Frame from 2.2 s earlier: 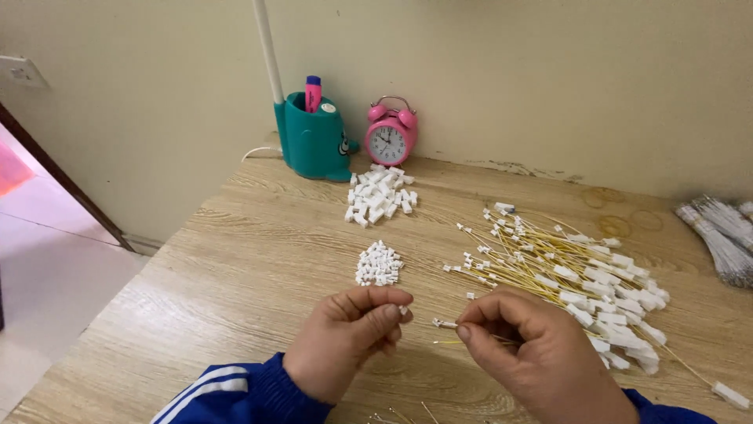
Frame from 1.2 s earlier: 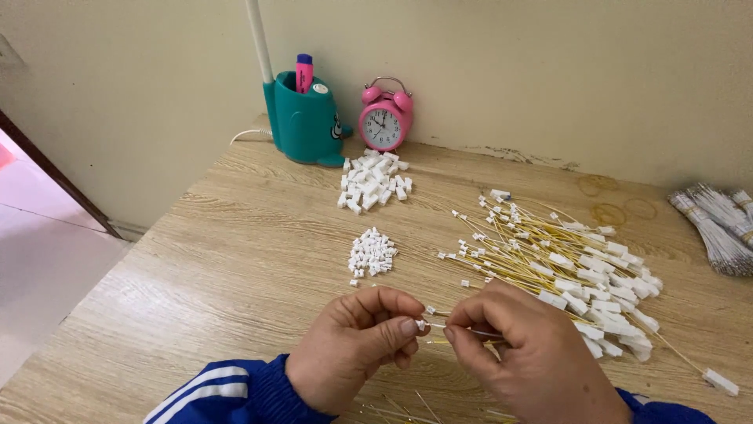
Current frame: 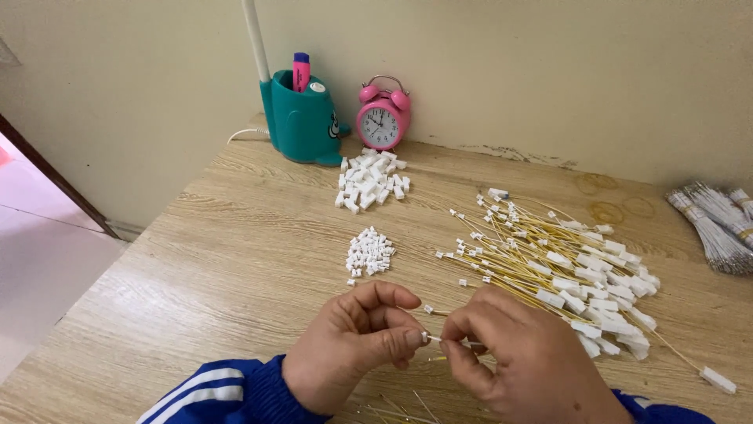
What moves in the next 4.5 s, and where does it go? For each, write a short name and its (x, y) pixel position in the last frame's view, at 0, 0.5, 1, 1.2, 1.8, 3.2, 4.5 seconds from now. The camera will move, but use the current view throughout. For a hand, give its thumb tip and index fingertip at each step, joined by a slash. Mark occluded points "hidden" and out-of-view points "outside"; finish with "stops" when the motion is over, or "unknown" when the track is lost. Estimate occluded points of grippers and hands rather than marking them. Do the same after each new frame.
yellow and white wire pair with white plug: (468, 344) (468, 335) (472, 336) (470, 339) (470, 338) (469, 326) (469, 330)
small white connector: (425, 337) (421, 325) (415, 319) (417, 324) (420, 327) (414, 316) (417, 320)
left hand: (417, 338)/(413, 307) (418, 326)/(424, 316) (410, 317)/(416, 316) (411, 321)/(418, 317) (415, 325)/(421, 322) (410, 314)/(413, 317) (412, 318)/(417, 317)
right hand: (454, 342)/(455, 349) (442, 334)/(446, 332) (451, 329)/(452, 336) (450, 330)/(446, 337) (448, 333)/(444, 340) (445, 332)/(447, 335) (446, 320)/(449, 335)

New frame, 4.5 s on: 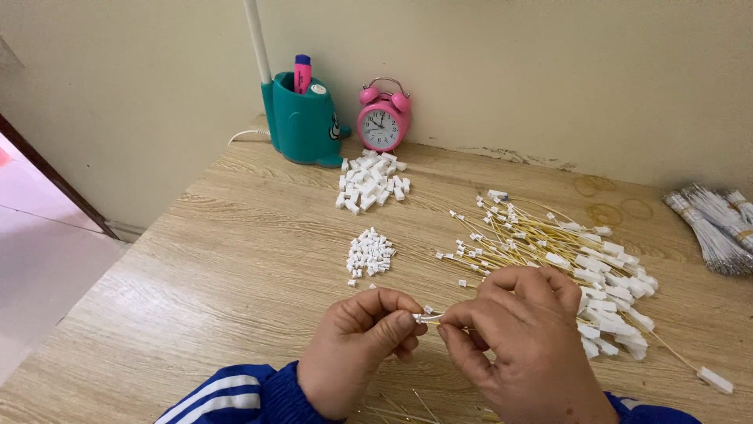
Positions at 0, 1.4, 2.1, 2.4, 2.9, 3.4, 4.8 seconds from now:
yellow and white wire pair with white plug: (468, 327) (467, 326) (467, 319) (528, 301) hidden hidden hidden
small white connector: (418, 318) (421, 322) (423, 316) (483, 295) hidden hidden hidden
yellow and white wire pair with white plug: hidden hidden hidden hidden (523, 358) (530, 353) (571, 400)
left hand: (412, 316)/(417, 315) (418, 320)/(422, 323) (419, 316)/(420, 317) (337, 282)/(342, 271) (366, 299)/(373, 295) (393, 322)/(396, 320) (444, 374)/(452, 324)
right hand: (446, 318)/(450, 332) (440, 323)/(445, 333) (435, 324)/(441, 325) (488, 306)/(493, 303) (557, 423)/(546, 408) (577, 413)/(555, 381) outside/(650, 405)

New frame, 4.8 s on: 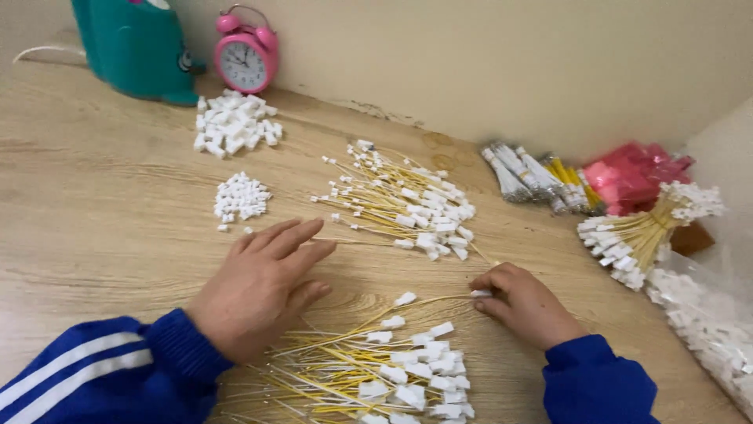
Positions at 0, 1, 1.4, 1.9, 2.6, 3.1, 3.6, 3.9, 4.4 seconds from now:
yellow and white wire pair with white plug: (424, 300) (370, 227) (371, 231) (372, 234) (334, 263) (337, 244) (354, 252) (348, 256) (354, 259)
left hand: (327, 288)/(332, 246) (292, 224)/(311, 247) (300, 240)/(302, 253) (302, 249)/(306, 253) (278, 249)/(279, 263) (259, 233)/(258, 251) (300, 235)/(283, 199) (321, 264)/(313, 271) (284, 260)/(293, 274)
right hand: (475, 303)/(472, 291) (435, 223)/(439, 216) (435, 232)/(437, 223) (435, 236)/(438, 228) (338, 254)/(343, 236) (347, 259)/(341, 261) (373, 261)/(362, 240) (353, 269)/(344, 239) (380, 274)/(367, 246)

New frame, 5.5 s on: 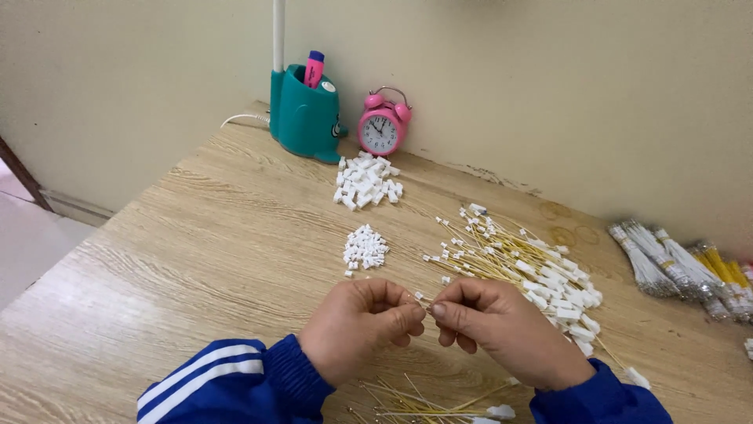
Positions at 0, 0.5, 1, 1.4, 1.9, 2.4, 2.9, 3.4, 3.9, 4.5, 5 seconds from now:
yellow and white wire pair with white plug: (471, 330) (458, 325) (444, 336) (466, 327) (473, 324) (471, 323) (472, 323) (475, 324) stops
small white connector: (367, 277) (367, 277) (384, 286) (398, 294) (418, 306) (418, 303) (420, 308) stops
left hand: (422, 312)/(417, 320) (348, 275)/(353, 272) (375, 276)/(371, 278) (409, 293)/(412, 293) (419, 315)/(422, 297) (415, 307)/(418, 296) stops
right hand: (433, 310)/(435, 322) (425, 321)/(429, 328) (422, 334)/(423, 340) (446, 319)/(443, 324) (449, 317)/(448, 323) (446, 314)/(444, 324) (447, 312)/(448, 327) (446, 317)/(447, 327) (446, 321)/(449, 326) (450, 316)/(448, 326) (450, 313)/(451, 326)

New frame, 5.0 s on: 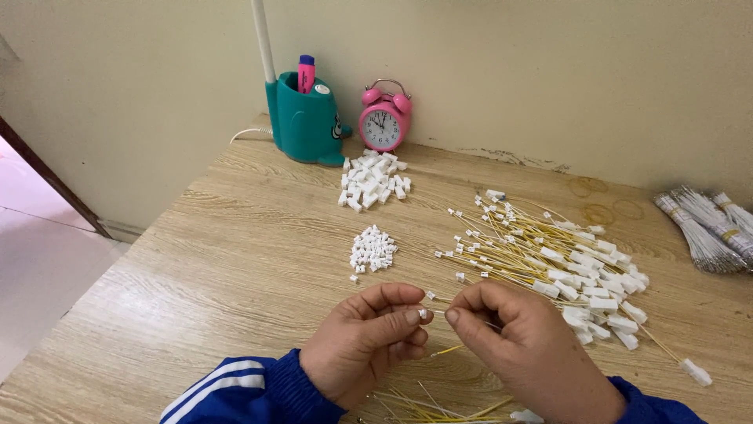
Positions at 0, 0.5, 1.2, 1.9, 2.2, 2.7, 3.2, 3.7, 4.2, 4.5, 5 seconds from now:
left hand: (417, 317)/(417, 298) (415, 318)/(417, 296) (416, 315)/(418, 293) (415, 317)/(417, 293) (417, 319)/(419, 295) (422, 322)/(421, 298) (422, 317)/(426, 309) (427, 320)/(429, 315) (417, 310)/(416, 303) (421, 314)/(423, 308) (423, 316)/(424, 310)
right hand: (452, 316)/(455, 330) (452, 315)/(459, 334) (450, 313)/(466, 338) (450, 316)/(473, 341) (450, 318)/(469, 342) (450, 322)/(459, 340) (449, 317)/(448, 332) (451, 319)/(453, 335) (460, 312)/(465, 330) (456, 317)/(461, 335) (456, 320)/(456, 337)

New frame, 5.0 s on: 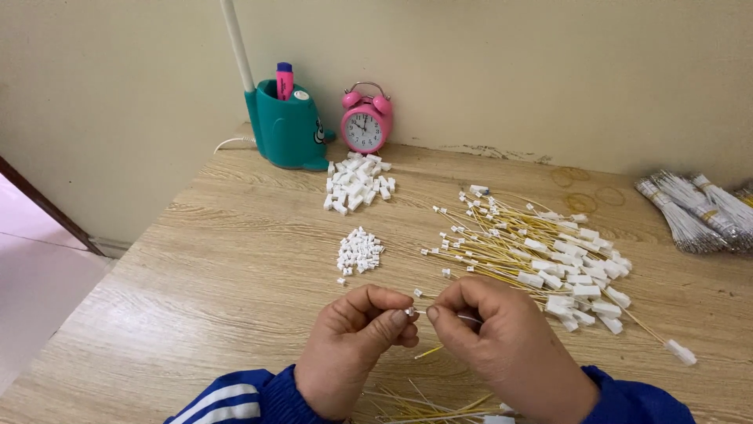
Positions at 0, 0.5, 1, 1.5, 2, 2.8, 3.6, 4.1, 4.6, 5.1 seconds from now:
yellow and white wire pair with white plug: (468, 320) (467, 319) (459, 311) (450, 317) (452, 308) (449, 305) (452, 307) (456, 312) (459, 316) (463, 297)
small white connector: (409, 311) (415, 317) (400, 305) (397, 301) (403, 306) (401, 304) (402, 306) (405, 312) (412, 318) (415, 299)
left hand: (406, 315)/(408, 308) (412, 320)/(412, 315) (398, 309)/(398, 302) (393, 304)/(392, 296) (398, 311)/(398, 302) (396, 310)/(396, 301) (396, 312)/(397, 302) (402, 316)/(403, 310) (408, 321)/(410, 315) (406, 305)/(410, 303)
right hand: (438, 316)/(438, 333) (435, 315)/(441, 332) (430, 302)/(418, 303) (421, 341)/(411, 340) (428, 311)/(434, 324) (424, 310)/(428, 311) (426, 311)/(429, 321) (427, 317)/(440, 330) (429, 318)/(448, 336) (434, 306)/(437, 302)

